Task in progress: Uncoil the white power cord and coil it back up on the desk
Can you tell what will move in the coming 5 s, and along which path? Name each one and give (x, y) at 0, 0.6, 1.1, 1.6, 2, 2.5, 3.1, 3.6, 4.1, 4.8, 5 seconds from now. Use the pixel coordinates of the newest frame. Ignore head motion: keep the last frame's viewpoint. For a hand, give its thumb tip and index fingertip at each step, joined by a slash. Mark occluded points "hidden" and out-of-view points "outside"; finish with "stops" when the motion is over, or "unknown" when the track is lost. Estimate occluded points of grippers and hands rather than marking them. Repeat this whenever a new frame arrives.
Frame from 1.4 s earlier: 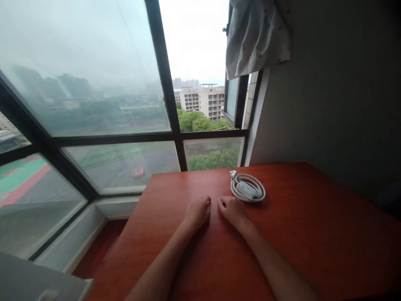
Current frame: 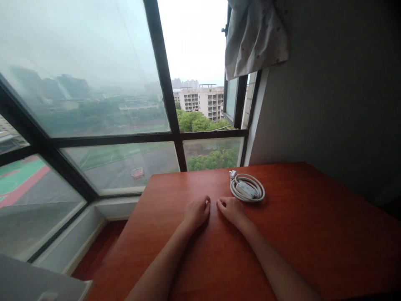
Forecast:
white power cord with socket strip: (247, 187) (247, 187) (247, 187) (247, 187) (247, 187) (247, 187) (247, 187) (247, 187) (244, 186) (216, 200) (217, 201)
left hand: (209, 203)/(210, 203) (209, 204)/(210, 203) (209, 203)/(210, 203) (209, 204)/(210, 203) (209, 204)/(210, 203) (209, 203)/(210, 203) (210, 203)/(210, 200) (209, 204)/(211, 203) (209, 204)/(211, 202) (205, 194)/(202, 191) (207, 196)/(206, 198)
right hand: (219, 201)/(220, 207) (219, 201)/(221, 206) (219, 201)/(221, 206) (219, 201)/(220, 206) (219, 201)/(220, 206) (219, 201)/(221, 206) (220, 201)/(220, 206) (220, 203)/(219, 204) (247, 185)/(248, 179) (217, 205)/(218, 186) (222, 197)/(220, 185)

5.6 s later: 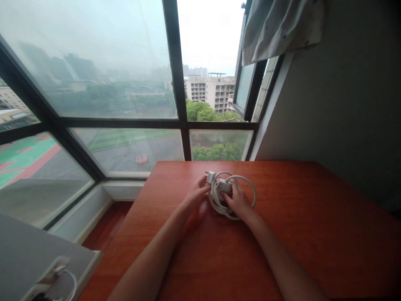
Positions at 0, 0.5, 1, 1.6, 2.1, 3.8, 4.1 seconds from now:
white power cord with socket strip: (228, 193) (224, 197) (224, 196) (223, 197) (221, 194) (219, 197) (214, 201)
left hand: (216, 185)/(217, 179) (216, 181)/(216, 175) (214, 180)/(215, 173) (214, 186)/(212, 183) (214, 183)/(214, 176) (221, 202)/(220, 196) (223, 206)/(226, 200)
right hand: (223, 193)/(225, 183) (220, 190)/(217, 192) (222, 187)/(220, 189) (223, 190)/(224, 187) (223, 191)/(222, 189) (230, 191)/(228, 188) (231, 186)/(227, 190)

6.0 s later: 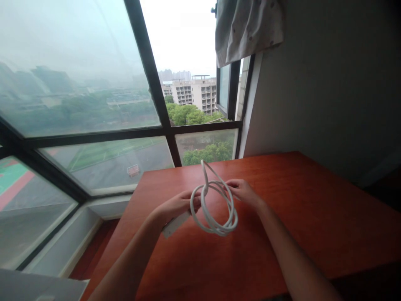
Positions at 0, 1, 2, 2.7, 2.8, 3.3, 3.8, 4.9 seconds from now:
white power cord with socket strip: (210, 205) (202, 179) (210, 197) (206, 206) (209, 205) (218, 198) (217, 194) (217, 190)
left hand: (206, 202)/(205, 205) (151, 189)/(150, 192) (191, 195)/(192, 196) (189, 195)/(194, 188) (192, 196)/(195, 186) (207, 188)/(202, 179) (208, 187)/(204, 180) (210, 199)/(213, 189)
right hand: (223, 188)/(222, 192) (273, 170)/(271, 171) (226, 183)/(221, 180) (220, 190)/(216, 188) (220, 191)/(215, 188) (221, 186)/(217, 193) (216, 198)/(216, 193) (220, 188)/(219, 188)

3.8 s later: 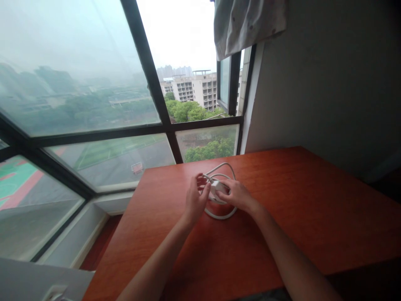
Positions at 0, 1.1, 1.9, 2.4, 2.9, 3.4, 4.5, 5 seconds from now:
white power cord with socket strip: (217, 190) (218, 185) (204, 196) (206, 199) (208, 199) (213, 198) (204, 193) (202, 185)
left hand: (208, 183)/(204, 176) (210, 195)/(213, 185) (206, 183)/(203, 180) (211, 191)/(208, 187) (215, 192)/(213, 182) (211, 207)/(216, 193) (173, 209)/(171, 213) (189, 194)/(189, 199)
right hand: (216, 194)/(217, 188) (220, 184)/(220, 184) (213, 190)/(214, 192) (220, 190)/(217, 192) (215, 189)/(212, 187) (229, 178)/(226, 183) (281, 164)/(281, 166) (249, 167)/(247, 166)

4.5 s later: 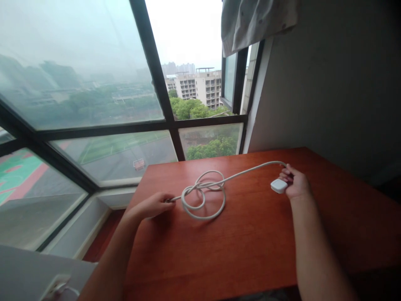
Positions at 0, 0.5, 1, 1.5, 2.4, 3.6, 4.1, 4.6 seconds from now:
white power cord with socket strip: (206, 191) (204, 183) (210, 185) (215, 181) (214, 180) (211, 183) (209, 183) (205, 183)
left hand: (174, 205)/(172, 209) (192, 191)/(191, 196) (206, 178)/(208, 179) (210, 178)/(211, 178) (201, 184)/(200, 173) (196, 200)/(206, 183) (199, 202)/(208, 185) (194, 197)/(203, 181)
right hand: (285, 164)/(285, 166) (252, 166)/(250, 165) (232, 179)/(235, 171) (227, 177)/(226, 180) (230, 175)/(230, 182) (235, 170)/(235, 174) (242, 159)/(237, 160) (225, 165)/(222, 166)

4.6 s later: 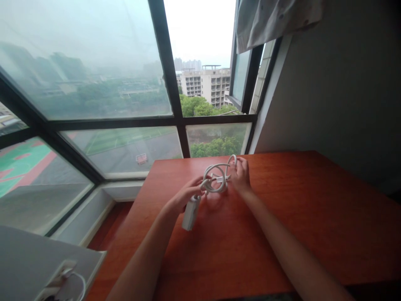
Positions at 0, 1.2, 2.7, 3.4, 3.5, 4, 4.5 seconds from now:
left hand: (203, 194)/(211, 179) (204, 190)/(210, 175) (202, 186)/(202, 173) (205, 180)/(207, 176) (203, 180)/(204, 176) (200, 181)/(199, 178) (227, 192)/(225, 189)
right hand: (233, 164)/(230, 164) (226, 177)/(228, 179) (222, 195)/(218, 177) (221, 189)/(220, 177) (221, 189)/(220, 177) (217, 193)/(217, 180) (224, 183)/(219, 175)

